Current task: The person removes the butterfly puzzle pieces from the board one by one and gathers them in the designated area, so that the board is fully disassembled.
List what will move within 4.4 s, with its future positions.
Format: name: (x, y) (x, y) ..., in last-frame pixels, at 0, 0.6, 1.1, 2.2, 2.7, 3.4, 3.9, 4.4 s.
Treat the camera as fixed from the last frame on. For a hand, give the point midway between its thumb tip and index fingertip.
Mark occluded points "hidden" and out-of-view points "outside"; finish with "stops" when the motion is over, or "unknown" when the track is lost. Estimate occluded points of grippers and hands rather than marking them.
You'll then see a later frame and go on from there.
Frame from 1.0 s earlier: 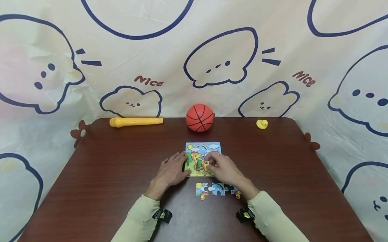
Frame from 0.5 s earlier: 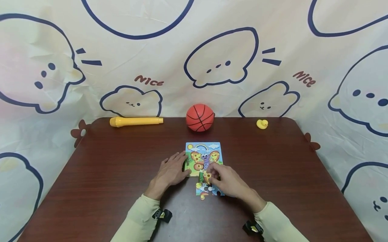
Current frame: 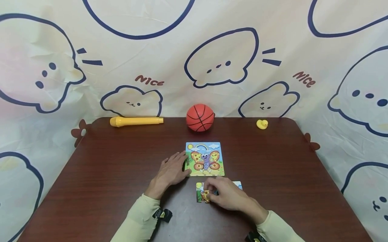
puzzle piece with yellow wing and green tree: (202, 196) (202, 205) stops
right hand: (202, 193) (202, 200) (202, 197) (206, 165) (203, 160) stops

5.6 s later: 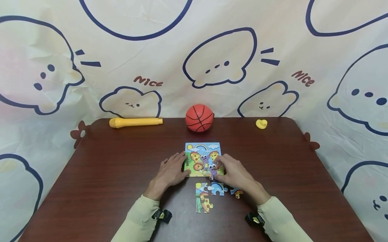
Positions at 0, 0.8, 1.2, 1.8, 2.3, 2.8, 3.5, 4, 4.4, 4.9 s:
puzzle piece with purple butterfly face: (213, 170) (220, 196) (220, 206) stops
puzzle piece with yellow wing and purple tab: (215, 157) (215, 157) (215, 157) (215, 157) (215, 157) (215, 157) (215, 158) (216, 157) (219, 158) (228, 168)
right hand: (210, 171) (218, 196) (221, 206) (219, 187) (217, 164) (213, 160) (212, 158) (214, 156) (218, 157) (224, 168)

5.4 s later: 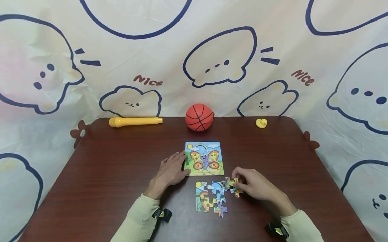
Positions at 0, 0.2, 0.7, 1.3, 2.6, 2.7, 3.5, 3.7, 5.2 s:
puzzle piece with yellow wing and purple tab: (233, 184) (234, 192) (237, 202) (238, 203) (236, 206) stops
right hand: (229, 183) (231, 191) (233, 200) (233, 201) (212, 170) (209, 169) (197, 168) (194, 167) (197, 164)

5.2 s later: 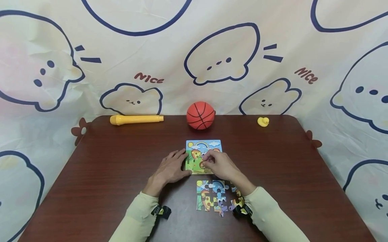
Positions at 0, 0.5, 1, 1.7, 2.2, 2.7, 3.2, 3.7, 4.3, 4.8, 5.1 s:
green corner puzzle piece: (198, 165) (205, 177) (206, 194) (205, 217) (204, 223) stops
right hand: (198, 163) (204, 175) (205, 192) (204, 212) (204, 216) (206, 195) (210, 176) (206, 172) (204, 165) stops

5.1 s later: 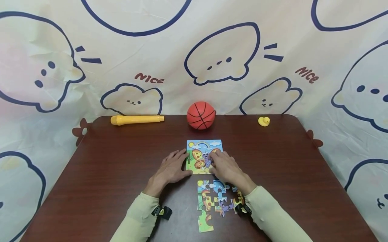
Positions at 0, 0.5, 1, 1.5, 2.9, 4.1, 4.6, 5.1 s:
puzzle piece with purple butterfly body: (206, 166) (207, 165) (210, 166) (217, 176) (223, 221) stops
right hand: (205, 165) (206, 163) (211, 166) (216, 175) (223, 216) (220, 180) (216, 170) (215, 165)

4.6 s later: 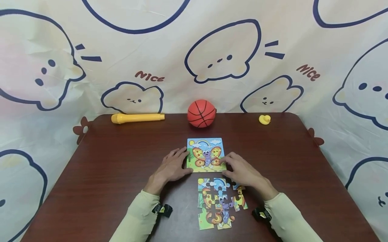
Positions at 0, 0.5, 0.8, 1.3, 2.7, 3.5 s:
corner puzzle piece with orange wing spot: (218, 164) (218, 164) (218, 164) (218, 163) (231, 180) (240, 207)
right hand: (216, 168) (215, 163) (215, 164) (215, 163) (230, 178) (236, 203)

